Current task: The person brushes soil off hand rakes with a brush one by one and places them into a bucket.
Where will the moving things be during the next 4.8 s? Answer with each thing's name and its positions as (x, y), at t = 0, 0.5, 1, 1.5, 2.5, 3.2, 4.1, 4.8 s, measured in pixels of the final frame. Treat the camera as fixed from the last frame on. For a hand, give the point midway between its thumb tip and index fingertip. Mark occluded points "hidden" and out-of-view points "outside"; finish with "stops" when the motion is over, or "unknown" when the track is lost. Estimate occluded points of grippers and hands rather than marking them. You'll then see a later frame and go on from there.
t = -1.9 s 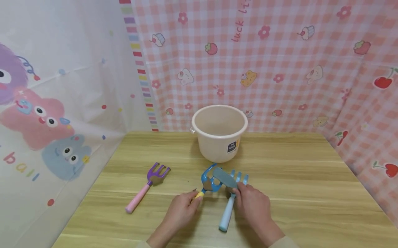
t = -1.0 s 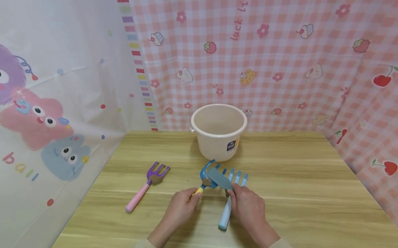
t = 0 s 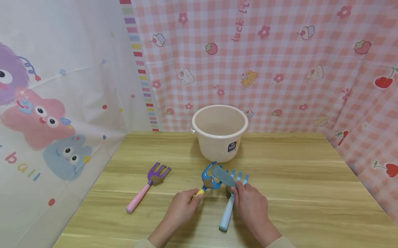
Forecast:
gray-blue brush with dark handle: (231, 181) (227, 180) (227, 184) (231, 181) (225, 185) (231, 181) (224, 185) (226, 186)

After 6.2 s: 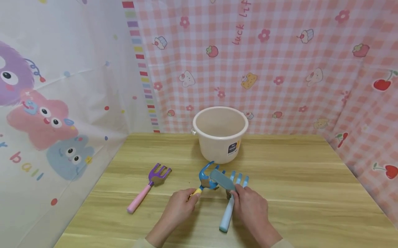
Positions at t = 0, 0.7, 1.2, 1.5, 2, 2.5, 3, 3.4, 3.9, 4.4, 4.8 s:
gray-blue brush with dark handle: (229, 185) (232, 183) (232, 184) (224, 185) (225, 187) (224, 186) (227, 188) (230, 186) (222, 189) (225, 188) (228, 185)

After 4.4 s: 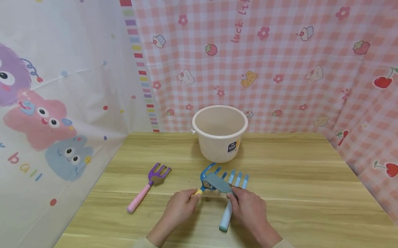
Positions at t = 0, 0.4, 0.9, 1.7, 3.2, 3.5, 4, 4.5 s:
gray-blue brush with dark handle: (225, 187) (228, 184) (225, 187) (223, 185) (221, 184) (224, 184) (229, 183) (231, 179)

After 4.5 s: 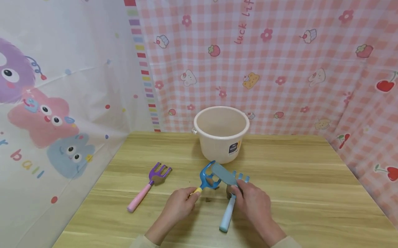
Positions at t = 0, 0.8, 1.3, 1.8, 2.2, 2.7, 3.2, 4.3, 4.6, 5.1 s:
dark blue hand rake with yellow handle: (203, 186) (200, 186) (199, 186) (199, 185) (200, 185) (198, 185) (206, 188) (190, 138) (197, 119) (208, 114)
gray-blue brush with dark handle: (231, 180) (229, 184) (233, 181) (225, 188) (230, 185) (237, 179) (227, 181) (248, 178) stops
left hand: (200, 188) (198, 189) (197, 189) (197, 188) (197, 188) (196, 187) (203, 190) (185, 145) (192, 129) (201, 120)
right hand: (230, 184) (229, 185) (234, 183) (225, 188) (232, 188) (235, 182) (228, 184) (247, 180) (248, 181) (250, 182)

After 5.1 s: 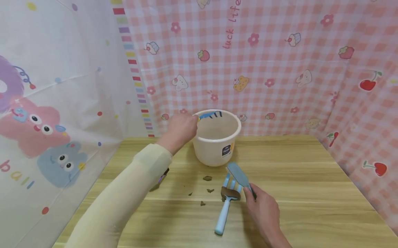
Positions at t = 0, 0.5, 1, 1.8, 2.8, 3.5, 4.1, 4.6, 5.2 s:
dark blue hand rake with yellow handle: (200, 118) (207, 123) (213, 133) hidden (203, 136) stops
gray-blue brush with dark handle: (244, 181) (247, 181) (249, 181) (251, 182) (251, 181) (253, 181) (252, 179) (251, 180) (243, 182)
light blue hand rake: (228, 201) (228, 201) (228, 201) (228, 201) (228, 201) (228, 201) (227, 202) (223, 199) (205, 190)
left hand: (193, 124) (199, 126) (204, 134) (205, 133) (196, 135) (212, 190) (226, 210) (214, 203) (200, 190)
right hand: (243, 183) (246, 184) (248, 184) (250, 185) (251, 184) (251, 183) (251, 182) (251, 183) (243, 186)

